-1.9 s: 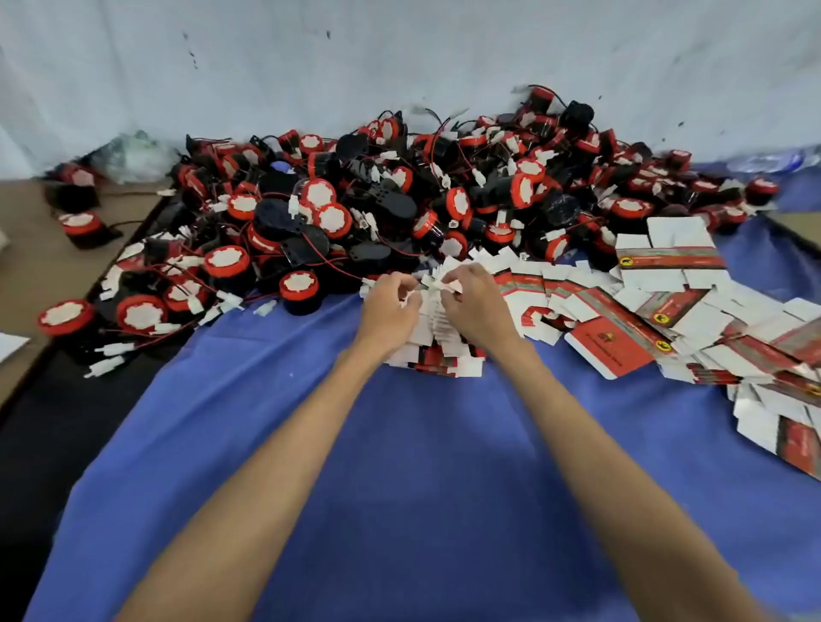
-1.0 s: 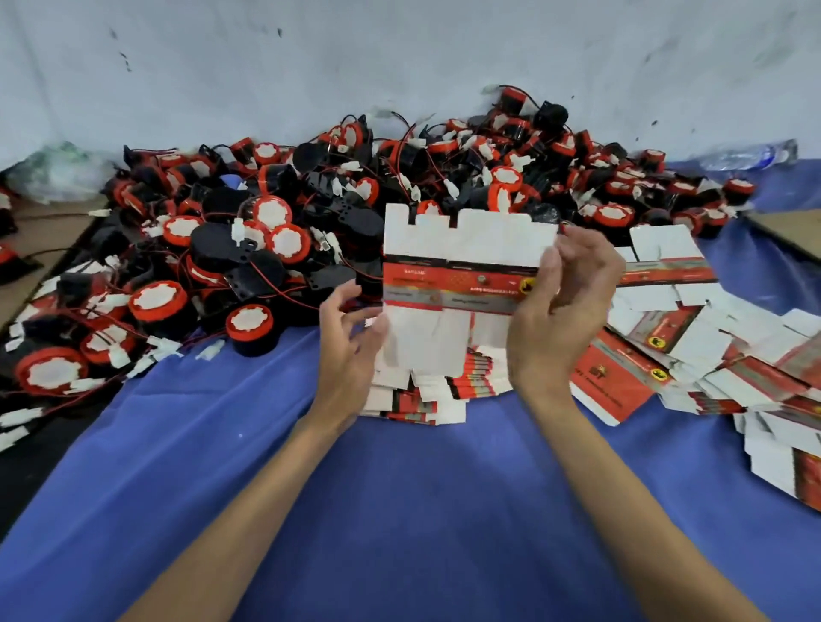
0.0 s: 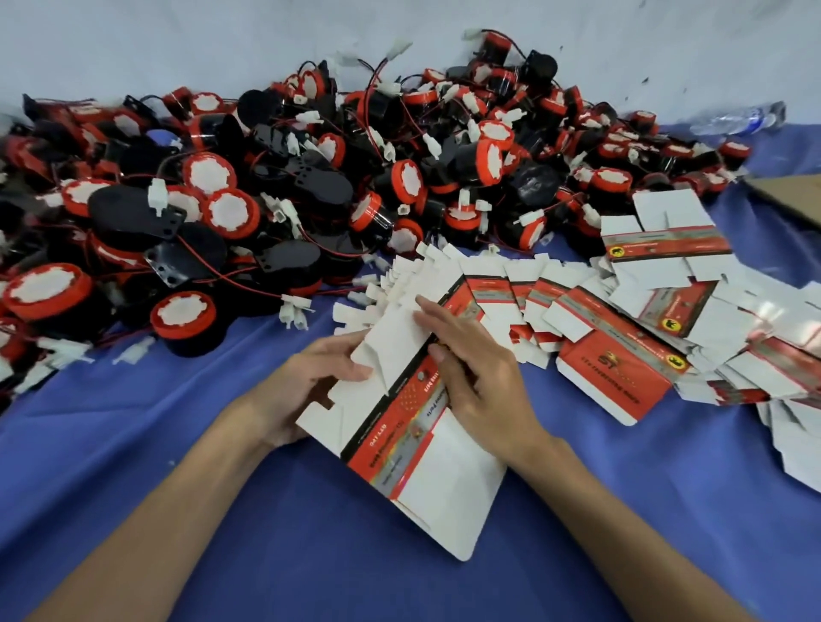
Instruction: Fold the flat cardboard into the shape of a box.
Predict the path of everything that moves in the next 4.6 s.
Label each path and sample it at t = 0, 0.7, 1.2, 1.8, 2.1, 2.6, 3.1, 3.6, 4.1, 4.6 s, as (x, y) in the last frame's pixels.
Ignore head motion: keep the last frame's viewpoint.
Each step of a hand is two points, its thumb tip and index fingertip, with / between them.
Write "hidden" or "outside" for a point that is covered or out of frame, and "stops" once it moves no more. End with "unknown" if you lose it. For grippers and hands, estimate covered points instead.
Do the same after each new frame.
red and white cardboard box: (404, 423) (397, 431) (403, 459) (384, 488) (346, 479) (381, 433) (395, 439) (413, 480) (406, 465) (418, 459)
left hand: (367, 377)/(408, 349) (358, 405)/(373, 385) (388, 438)/(424, 391) (375, 442)/(408, 408) (362, 405)/(410, 357) (309, 279)/(369, 293) (398, 392)/(321, 298) (436, 485)/(412, 365) (355, 466)/(424, 399) (413, 419)/(377, 350)
right hand: (428, 344)/(417, 309) (405, 386)/(405, 309) (413, 377)/(400, 322) (406, 397)/(384, 337) (384, 394)/(374, 358) (445, 332)/(435, 356) (455, 354)/(438, 332) (430, 391)/(431, 368) (447, 387)/(410, 346) (431, 398)/(444, 358)

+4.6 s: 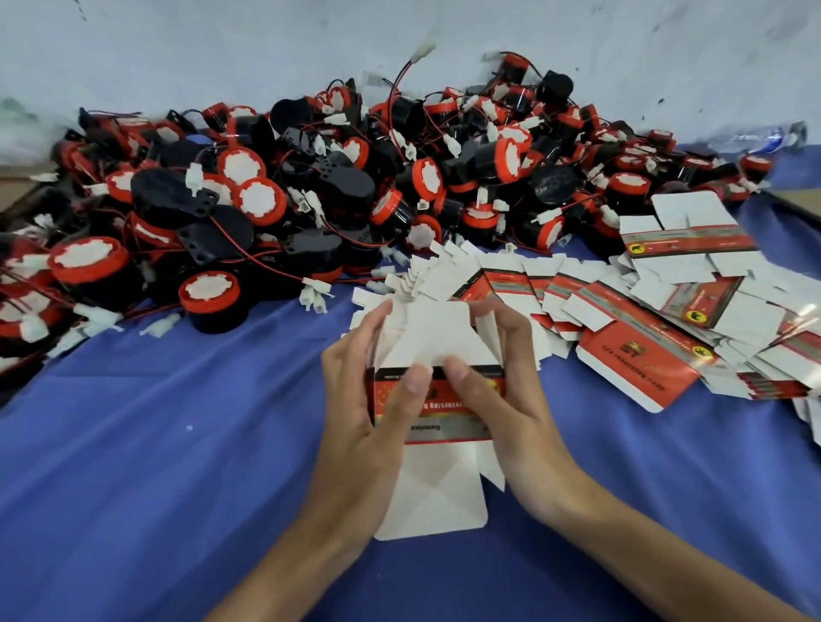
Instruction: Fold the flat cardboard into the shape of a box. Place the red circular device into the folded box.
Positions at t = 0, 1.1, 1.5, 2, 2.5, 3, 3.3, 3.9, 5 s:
red and white cardboard box: (436, 410) (431, 442) (428, 442) (432, 458) (435, 437) (407, 359) (389, 364) (353, 360) (355, 364)
red and black round horn with wire: (393, 210) (393, 210) (393, 210) (393, 210) (393, 210) (393, 210) (393, 210) (393, 210) (517, 219)
left hand: (432, 360)/(398, 297) (436, 362)/(447, 379) (404, 379)/(414, 374) (401, 371)/(409, 419) (443, 404)/(449, 403) (397, 400)/(354, 284) (399, 428)/(372, 331) (353, 411)/(327, 325) (372, 415)/(348, 322)
right hand: (449, 356)/(464, 315) (468, 364)/(454, 358) (441, 402)/(410, 368) (438, 383)/(424, 403) (470, 339)/(443, 350) (461, 346)/(476, 294) (408, 348)/(401, 355) (292, 309)/(296, 333) (523, 191)/(488, 197)

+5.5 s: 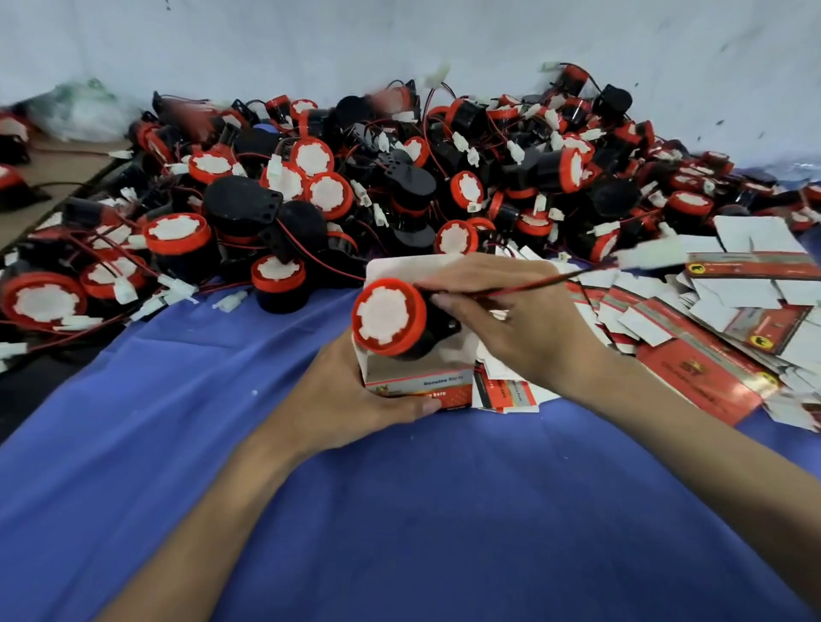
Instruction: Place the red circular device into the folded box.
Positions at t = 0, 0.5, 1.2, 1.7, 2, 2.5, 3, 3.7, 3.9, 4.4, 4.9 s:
red and white cardboard box: (418, 363) (426, 364) (442, 373) (433, 367) stops
red and black round horn with wire: (395, 318) (407, 356) (437, 372) (421, 375) (419, 377) (428, 374) (426, 379) (421, 373) (421, 373) hidden hidden
left hand: (435, 398)/(424, 307) (422, 344)/(421, 316) (452, 374)/(442, 343) (409, 388)/(419, 346) (407, 388)/(413, 357) (443, 390)/(453, 348) (433, 382)/(430, 319) (415, 339)/(434, 337) (419, 339)/(444, 329) (417, 338)/(442, 328) (427, 332)/(453, 316)
right hand: (439, 291)/(408, 271) (425, 364)/(413, 345) (411, 330)/(437, 330) (386, 353)/(392, 363) (384, 374)/(399, 376) (382, 376)/(391, 375) (378, 395)/(383, 375) (399, 371)/(413, 360) (401, 370)/(412, 356) (407, 365)/(410, 356) (378, 384)/(391, 361)

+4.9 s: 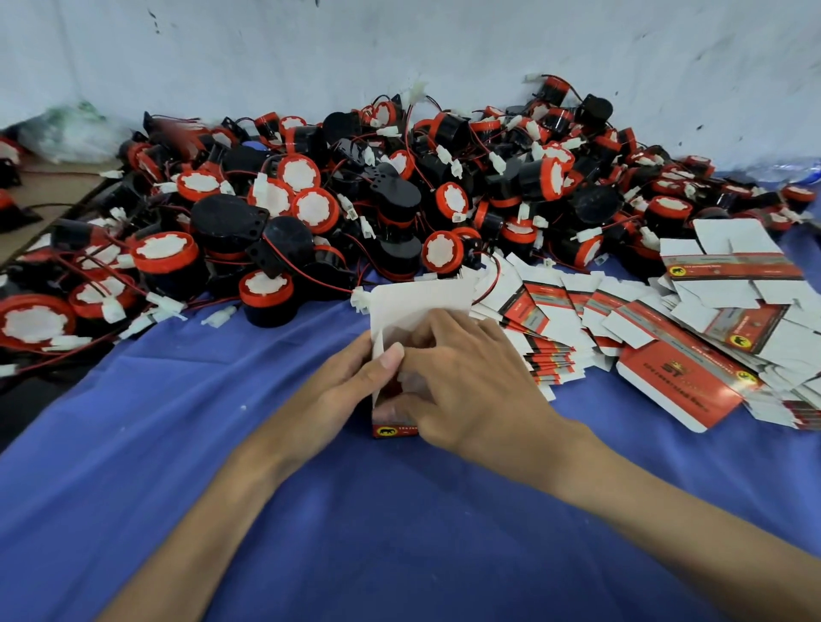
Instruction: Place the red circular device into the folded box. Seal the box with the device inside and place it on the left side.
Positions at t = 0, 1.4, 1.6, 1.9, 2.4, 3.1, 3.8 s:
red and white cardboard box: (417, 378) (418, 389) (421, 390) (418, 396) (414, 379) (201, 326) (201, 326)
red and white cardboard box: (525, 312) (525, 312) (525, 312) (525, 312) (525, 312) (530, 333) (479, 425)
left hand: (407, 343)/(434, 326) (422, 378)/(430, 334) (421, 385)/(436, 349) (437, 417)/(433, 352) (433, 391)/(410, 337) (419, 375)/(434, 367) (421, 391)/(440, 351)
right hand: (361, 395)/(376, 372) (446, 379)/(444, 344) (458, 379)/(454, 351) (439, 403)/(435, 361) (459, 355)/(441, 345) (535, 353)/(536, 362) (527, 349)/(513, 342)

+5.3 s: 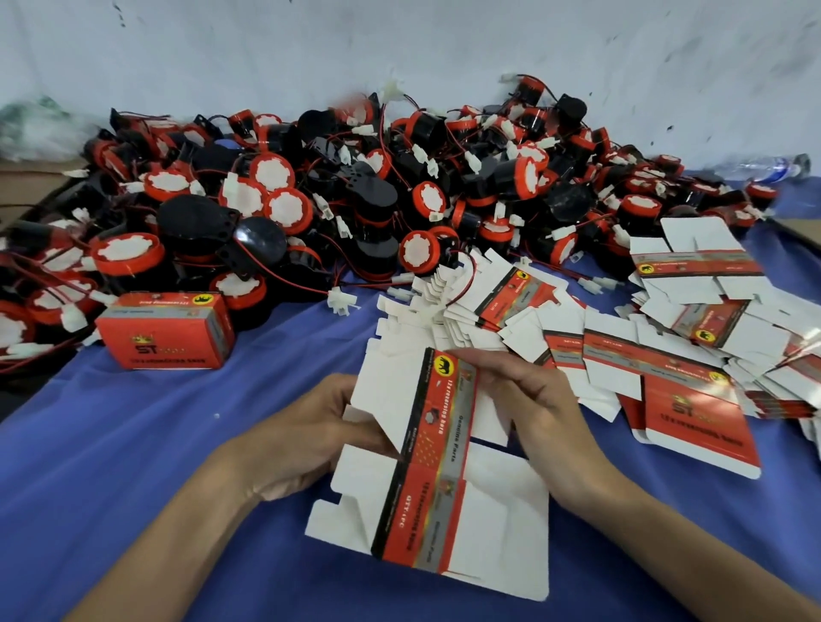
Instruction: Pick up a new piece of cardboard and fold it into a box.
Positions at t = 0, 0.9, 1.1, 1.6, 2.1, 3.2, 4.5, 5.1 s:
red and white cardboard box: (434, 462) (471, 365) (430, 399) (450, 426) (439, 436) (432, 422) (427, 396) (444, 377)
left hand: (409, 450)/(436, 420) (445, 373)/(419, 305) (441, 380)/(388, 306) (435, 387)/(391, 368) (438, 375)/(428, 332) (428, 367)/(433, 372) (441, 369)/(439, 352) (457, 439)/(434, 345)
right hand: (479, 365)/(447, 356) (439, 401)/(495, 292) (433, 426)/(455, 304) (463, 398)/(468, 353) (460, 384)/(450, 328) (453, 396)/(456, 365) (520, 338)/(499, 333) (457, 438)/(448, 421)

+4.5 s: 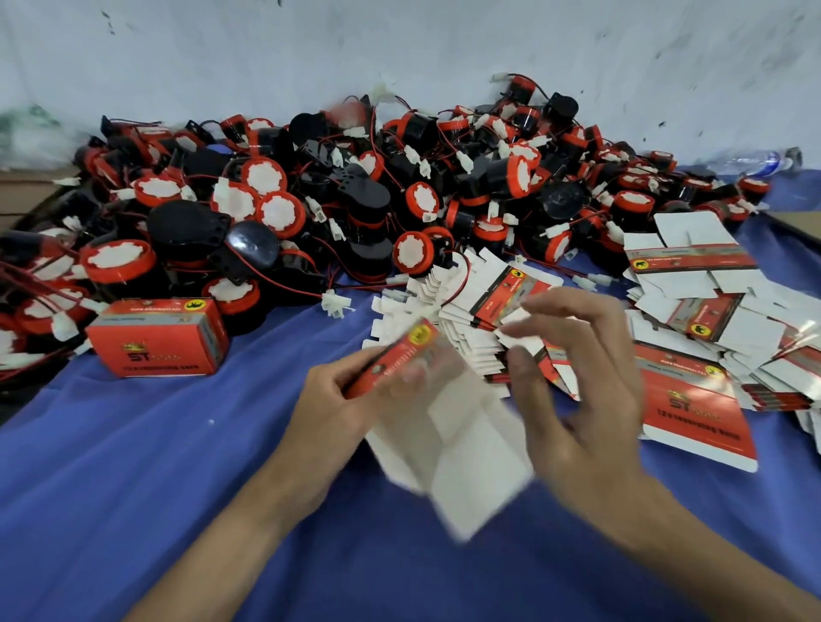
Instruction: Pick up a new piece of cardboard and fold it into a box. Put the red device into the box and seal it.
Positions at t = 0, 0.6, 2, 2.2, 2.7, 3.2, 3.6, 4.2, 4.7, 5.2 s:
red and white cardboard box: (421, 398) (439, 377) (393, 365) (396, 367) (396, 374) (413, 375) (404, 366) (411, 371) stops
red and black round horn with wire: (412, 253) (412, 253) (378, 329) (387, 373) (384, 375) (396, 378) (388, 381) (403, 392) (402, 392) (410, 382)
left hand: (434, 370)/(432, 352) (453, 440)/(429, 346) (423, 399)/(388, 323) (423, 414)/(388, 345) (394, 362)/(392, 337) (426, 390)/(401, 347) (408, 409)/(398, 360) (434, 436)/(413, 358) (413, 420)/(413, 348) (424, 428)/(411, 367)
right hand: (513, 337)/(492, 332) (453, 439)/(444, 421) (371, 372)/(365, 306) (372, 395)/(389, 351) (413, 377)/(381, 359) (452, 333)/(450, 352) (382, 387)/(371, 330) (382, 382)/(370, 356) (366, 392)/(390, 375) (402, 386)/(384, 372)

